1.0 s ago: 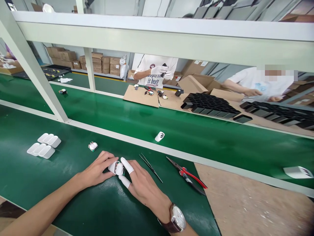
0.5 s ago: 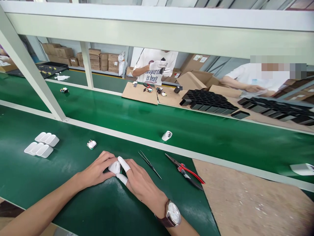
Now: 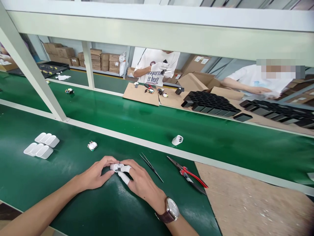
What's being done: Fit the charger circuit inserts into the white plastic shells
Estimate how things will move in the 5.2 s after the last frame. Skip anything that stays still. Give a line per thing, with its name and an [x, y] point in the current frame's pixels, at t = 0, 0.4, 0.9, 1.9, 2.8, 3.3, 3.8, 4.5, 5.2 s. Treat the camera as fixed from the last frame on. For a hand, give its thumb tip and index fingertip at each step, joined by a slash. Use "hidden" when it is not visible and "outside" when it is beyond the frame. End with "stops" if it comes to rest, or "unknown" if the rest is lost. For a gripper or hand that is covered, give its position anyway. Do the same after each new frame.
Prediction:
white plastic charger shell: [117, 168] [119, 164] [121, 165] [129, 172] [117, 127] stops
white plastic charger shell: [45, 152] [45, 152] [45, 152] [45, 152] [45, 152] [43, 152] [42, 152] [107, 154] [104, 165]
charger circuit insert: [92, 146] [92, 146] [92, 146] [92, 146] [92, 146] [92, 146] [115, 156] [118, 158] [119, 155]
left hand: [113, 172]/[119, 161] [112, 172]/[119, 172] [114, 171]/[118, 172] [118, 172]/[120, 165] [83, 126]/[78, 117] [52, 153]/[52, 155] [52, 155]/[49, 155] [109, 164]/[109, 145] [106, 176]/[113, 156]
right hand: [121, 173]/[116, 166] [125, 171]/[121, 162] [122, 175]/[119, 163] [120, 179]/[118, 163] [122, 170]/[118, 162] [91, 152]/[92, 146] [122, 162]/[116, 157] [122, 162]/[119, 151] [124, 159]/[121, 151]

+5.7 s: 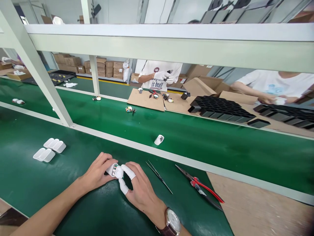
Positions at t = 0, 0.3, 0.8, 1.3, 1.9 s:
white plastic charger shell: [112, 170] [112, 171] [114, 172] [116, 173] [119, 175]
left hand: [117, 174]/[118, 162] [117, 174]/[119, 163] [117, 176]/[121, 166] [120, 179]/[122, 170] [119, 178]/[120, 174]
right hand: [124, 177]/[120, 165] [124, 177]/[118, 165] [125, 179]/[118, 171] [118, 178]/[115, 176] [120, 179]/[112, 173]

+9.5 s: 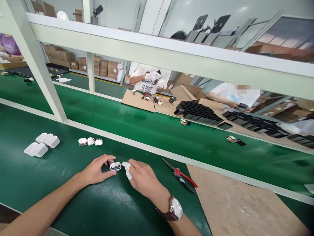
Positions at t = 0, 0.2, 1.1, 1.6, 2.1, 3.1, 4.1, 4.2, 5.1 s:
white plastic charger shell: [115, 167] [116, 167] [116, 167] [117, 167] [118, 167] [118, 158] [107, 125] stops
white plastic charger shell: [54, 142] [54, 142] [54, 142] [54, 142] [54, 142] [54, 142] [54, 142] [54, 142] [94, 151]
charger circuit insert: [99, 142] [99, 142] [99, 142] [99, 142] [99, 142] [99, 142] [99, 142] [99, 142] [118, 158]
metal tweezers: [123, 165] [123, 165] [122, 162] [122, 161] [128, 157] [129, 158] hidden hidden [145, 157]
left hand: [114, 172]/[116, 158] [114, 172]/[116, 158] [114, 172]/[116, 158] [114, 173]/[116, 160] [113, 172]/[118, 174] [114, 155]/[112, 157] [56, 143]/[50, 131] [51, 148]/[47, 138] [92, 157]/[93, 156]
right hand: [132, 171]/[129, 174] [135, 172]/[131, 173] [129, 171]/[127, 176] [130, 164]/[126, 165] [131, 160]/[127, 155] [132, 159]/[129, 152] [135, 154]/[136, 148] [126, 152]/[125, 144] [122, 162]/[118, 155]

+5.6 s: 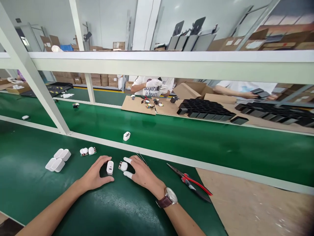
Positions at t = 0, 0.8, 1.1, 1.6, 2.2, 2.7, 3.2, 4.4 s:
white plastic charger shell: [110, 167] [108, 168] [108, 168] [111, 169] [113, 168] [114, 168] [115, 171] [115, 167]
charger circuit insert: [123, 167] [115, 170] [115, 171] [115, 173] hidden hidden hidden hidden
left hand: [111, 176]/[112, 158] [111, 176]/[111, 158] [112, 176]/[113, 159] [112, 180]/[114, 160] [112, 177]/[116, 179] [112, 177]/[118, 174] [113, 182]/[115, 169] [114, 170]/[117, 172]
right hand: [127, 171]/[123, 160] [122, 175]/[114, 166] [124, 177]/[114, 168] [119, 177]/[112, 174] [120, 177]/[117, 168] [120, 176]/[116, 175] [114, 182]/[114, 166] [118, 172]/[115, 166]

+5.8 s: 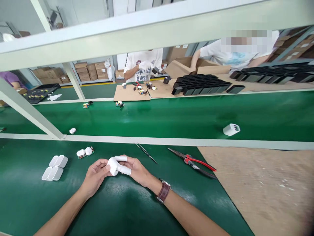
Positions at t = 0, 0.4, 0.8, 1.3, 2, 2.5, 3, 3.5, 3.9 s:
white plastic charger shell: [113, 167] [104, 128] [112, 133] stops
white plastic charger shell: [62, 161] [62, 161] [62, 161] [62, 161] [90, 161] [109, 164] [110, 167] [111, 169] [115, 168]
charger circuit insert: [73, 130] [73, 130] [83, 145] [105, 178] [108, 178] [111, 166] [91, 167] [97, 169] [99, 168]
left hand: [109, 166]/[110, 164] [105, 130]/[103, 125] [95, 127]/[92, 124] [110, 167]/[110, 154] [91, 162]/[90, 166] [112, 173]/[108, 153] [113, 171]/[109, 153] [114, 173]/[111, 154] [116, 175]/[113, 156]
right hand: [117, 168]/[114, 160] [119, 166]/[115, 165] [120, 165]/[116, 166] [121, 164]/[117, 156] [117, 173]/[114, 167] [125, 165]/[119, 159] [120, 170]/[110, 158] [123, 172]/[111, 163] [121, 172]/[120, 176]

